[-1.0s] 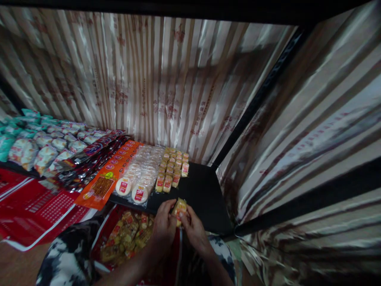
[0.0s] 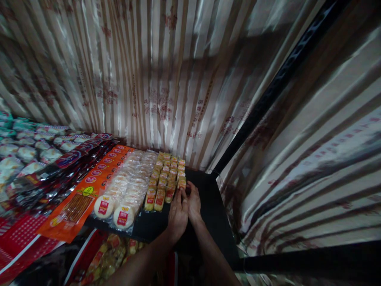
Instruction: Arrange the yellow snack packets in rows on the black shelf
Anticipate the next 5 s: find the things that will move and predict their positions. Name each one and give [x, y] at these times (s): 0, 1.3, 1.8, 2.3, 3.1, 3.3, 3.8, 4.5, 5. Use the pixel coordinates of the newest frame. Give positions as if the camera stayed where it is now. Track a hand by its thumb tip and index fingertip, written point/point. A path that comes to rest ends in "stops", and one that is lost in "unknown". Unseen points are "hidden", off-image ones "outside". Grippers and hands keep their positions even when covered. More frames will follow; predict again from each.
yellow snack packet: hidden hidden hidden [135, 256] [179, 217] [183, 204] [179, 192] stops
left hand: [184, 201]/[182, 191] [131, 248]/[135, 238] unknown
right hand: [183, 188]/[187, 181] [136, 257]/[130, 250] unknown

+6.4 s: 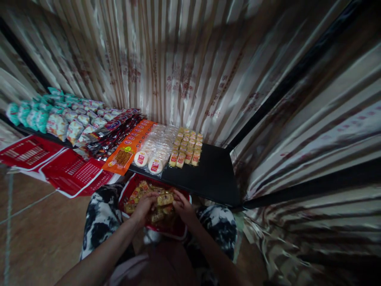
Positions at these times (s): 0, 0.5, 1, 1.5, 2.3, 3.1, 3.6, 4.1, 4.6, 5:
yellow snack packet: [165, 199] [171, 198] [177, 194] [186, 188] [192, 163] [188, 162] stops
left hand: [156, 201]/[158, 196] [162, 195]/[163, 193] [174, 193]/[173, 191] [185, 181]/[185, 178] [194, 171]/[197, 166] [182, 179]/[187, 177] [171, 205]/[174, 202] unknown
right hand: [173, 201]/[172, 192] [178, 200]/[176, 192] [186, 192]/[182, 197] [190, 193]/[188, 190] [194, 167]/[194, 165] [194, 172]/[193, 172] [178, 203]/[174, 199] [177, 203]/[174, 200] unknown

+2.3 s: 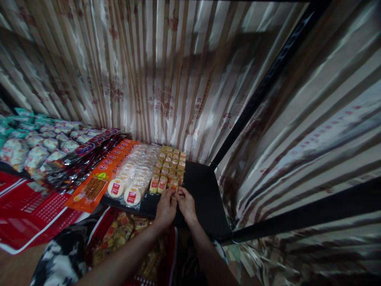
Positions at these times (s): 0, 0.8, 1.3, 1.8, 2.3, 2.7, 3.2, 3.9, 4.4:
yellow snack packet: hidden hidden hidden hidden [157, 234] [154, 240] [152, 232] [170, 216] [182, 188]
left hand: [174, 198]/[178, 192] [161, 210]/[168, 206] [151, 244]/[156, 237] unknown
right hand: [176, 192]/[176, 189] [174, 200]/[174, 199] [160, 239]/[156, 232] [160, 239]/[156, 234] unknown

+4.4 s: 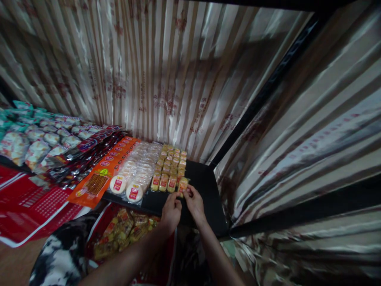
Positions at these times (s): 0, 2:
right hand: [186, 190]/[185, 186] [158, 229]/[152, 226]

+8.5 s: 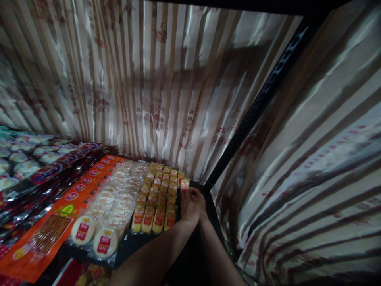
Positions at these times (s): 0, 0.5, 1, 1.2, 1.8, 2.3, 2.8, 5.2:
yellow snack packet: hidden hidden hidden hidden hidden hidden outside [182, 189]

